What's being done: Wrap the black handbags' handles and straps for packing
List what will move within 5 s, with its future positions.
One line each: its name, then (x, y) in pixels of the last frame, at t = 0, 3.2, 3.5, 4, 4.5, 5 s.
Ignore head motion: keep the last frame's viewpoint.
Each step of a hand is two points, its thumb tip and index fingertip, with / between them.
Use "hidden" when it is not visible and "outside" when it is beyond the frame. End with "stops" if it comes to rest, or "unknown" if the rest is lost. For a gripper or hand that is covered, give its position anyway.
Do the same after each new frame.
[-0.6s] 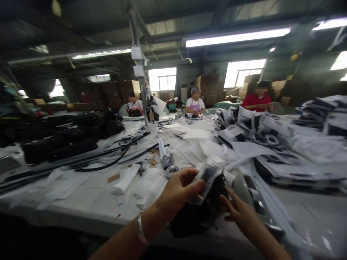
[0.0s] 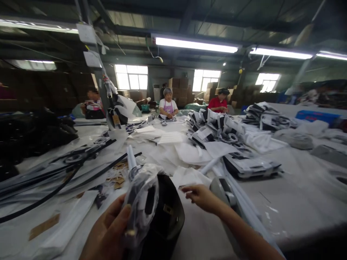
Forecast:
black handbag with plastic-wrapped strap: (157, 217) (168, 217) (165, 236) outside outside outside
small paper wrapping strip: hidden (200, 163) (190, 176) (170, 221) (182, 252) (169, 232)
left hand: (135, 199)/(144, 186) (152, 205)/(145, 192) (151, 205)/(148, 191) (155, 212)/(157, 195) (155, 221)/(156, 197) (156, 224)/(156, 201)
right hand: (189, 191)/(182, 185) (195, 149)/(195, 150) (188, 173)/(185, 170) (161, 217)/(159, 211) (167, 241)/(159, 217) (167, 226)/(159, 213)

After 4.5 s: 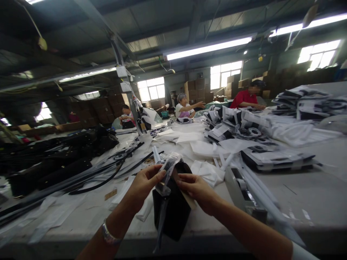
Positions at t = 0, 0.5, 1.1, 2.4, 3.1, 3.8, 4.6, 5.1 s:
small paper wrapping strip: (185, 194) (178, 185) (176, 182) (180, 188) (173, 190) (173, 187) (172, 192) (171, 191)
left hand: (168, 171)/(170, 166) (169, 173)/(170, 168) (169, 177)/(170, 169) (168, 180)/(167, 174) (172, 184)/(170, 179) (173, 192)/(174, 185) (167, 199)/(174, 195) (165, 207)/(175, 195)
right hand: (176, 184)/(173, 179) (176, 179)/(174, 178) (175, 180)/(168, 174) (184, 182)/(177, 173) (177, 185)/(176, 176) (177, 184)/(176, 181) (173, 191)/(174, 185) (172, 192)/(173, 187)

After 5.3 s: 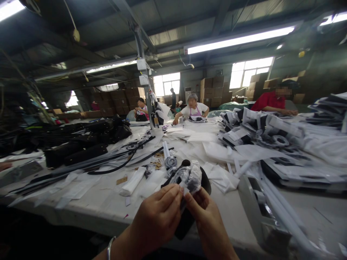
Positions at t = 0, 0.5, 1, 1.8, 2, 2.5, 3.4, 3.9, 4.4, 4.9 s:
small paper wrapping strip: (184, 189) (182, 188) (177, 189) (176, 187) (177, 187) (183, 187) (183, 190) (187, 193) (187, 192) (184, 188)
piece of clear tape: hidden hidden hidden (280, 238) (276, 242) (187, 191) (187, 194) (190, 198) (190, 197) (187, 192)
left hand: (177, 206)/(188, 195) (181, 194)/(179, 183) (177, 191)/(168, 181) (177, 188)/(169, 180) (177, 187)/(170, 180) (183, 194)/(179, 188) (181, 196)/(178, 188) (184, 199)/(181, 191) (187, 197)/(181, 188) (183, 191)/(178, 184)
right hand: (187, 193)/(186, 187) (187, 194)/(184, 182) (274, 213)/(273, 213) (281, 242)/(283, 244) (268, 243)/(269, 245) (184, 192)/(186, 203) (187, 195)/(185, 206) (191, 200)/(187, 209) (191, 199)/(189, 206) (198, 191)/(194, 181)

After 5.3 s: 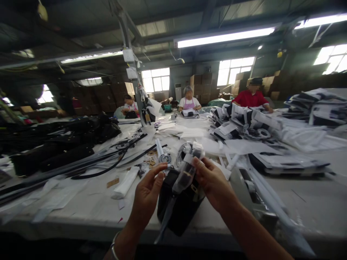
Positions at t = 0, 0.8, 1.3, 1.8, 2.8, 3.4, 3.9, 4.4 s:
black handbag with plastic-wrapped strap: (182, 196) (187, 190) (187, 186) (186, 181) (194, 202) (195, 199) (193, 195) (191, 195)
brown hang tag with white string: hidden (138, 166) (149, 163) (146, 156) (212, 220) (225, 221) (213, 198) (202, 193)
left hand: (163, 174)/(168, 166) (185, 174)/(192, 176) (150, 161)/(149, 161) (150, 146)/(149, 149) (189, 165)/(189, 166) (190, 181)/(188, 170) (199, 178)/(200, 177) (175, 170)/(176, 166)
right hand: (194, 159)/(191, 155) (195, 199)/(195, 189) unknown

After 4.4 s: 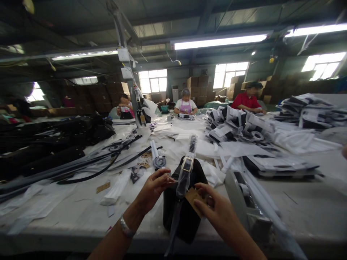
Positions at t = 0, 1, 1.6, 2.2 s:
brown hang tag with white string: (195, 201) (173, 191) (170, 197) (169, 211)
left hand: (167, 175)/(169, 171) (181, 190)/(179, 171) (178, 197)/(171, 177) (164, 209)/(159, 200)
right hand: (196, 201)/(195, 187) (182, 188)/(178, 187) (185, 185)/(182, 182) (180, 181)/(179, 182)

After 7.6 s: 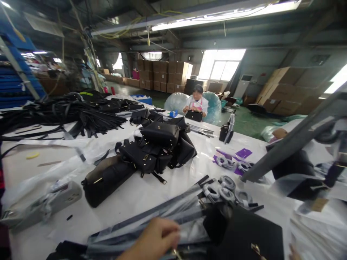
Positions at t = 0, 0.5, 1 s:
left hand: (178, 231)/(179, 223) (160, 148)/(151, 142) (156, 147)/(150, 142)

